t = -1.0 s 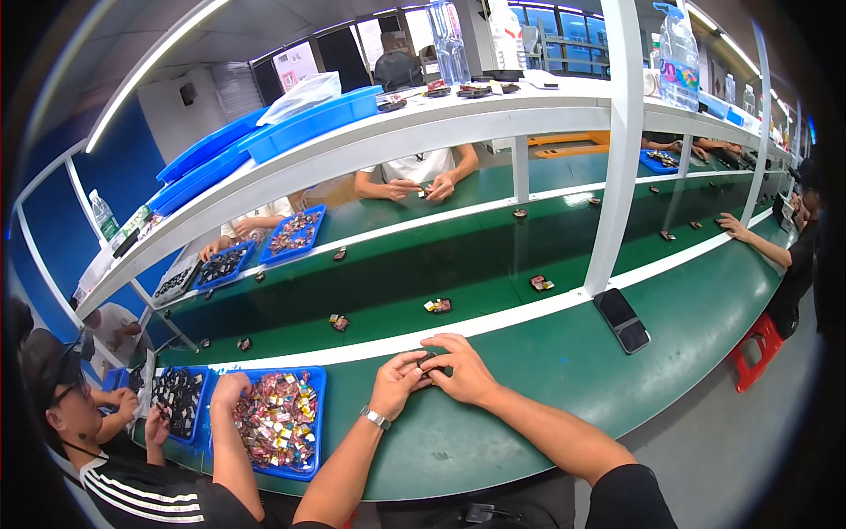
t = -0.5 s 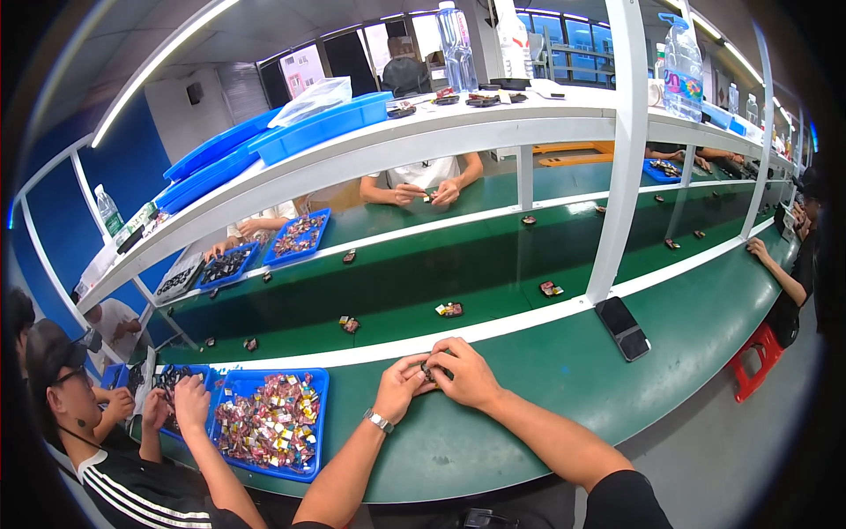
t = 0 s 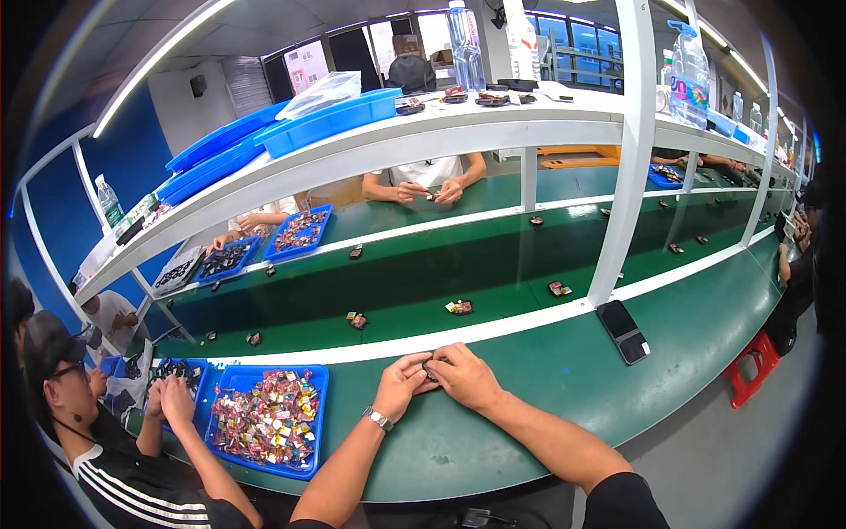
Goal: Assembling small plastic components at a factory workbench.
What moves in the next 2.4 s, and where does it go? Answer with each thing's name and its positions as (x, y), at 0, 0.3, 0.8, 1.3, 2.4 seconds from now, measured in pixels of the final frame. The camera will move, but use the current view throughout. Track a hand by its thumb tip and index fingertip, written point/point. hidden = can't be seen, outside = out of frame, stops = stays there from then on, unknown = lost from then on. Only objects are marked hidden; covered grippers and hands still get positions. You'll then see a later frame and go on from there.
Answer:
small black plastic component with red and yellow parts: (430, 370) (427, 370) (417, 318) (445, 314) (445, 314)
small black plastic component with red and yellow parts: (459, 307) (459, 307) (459, 307) (471, 311) (418, 380)
right hand: (439, 373)/(435, 368) (429, 375)/(426, 364) (427, 316)/(434, 294) (488, 299)/(493, 299) (443, 371)/(436, 364)

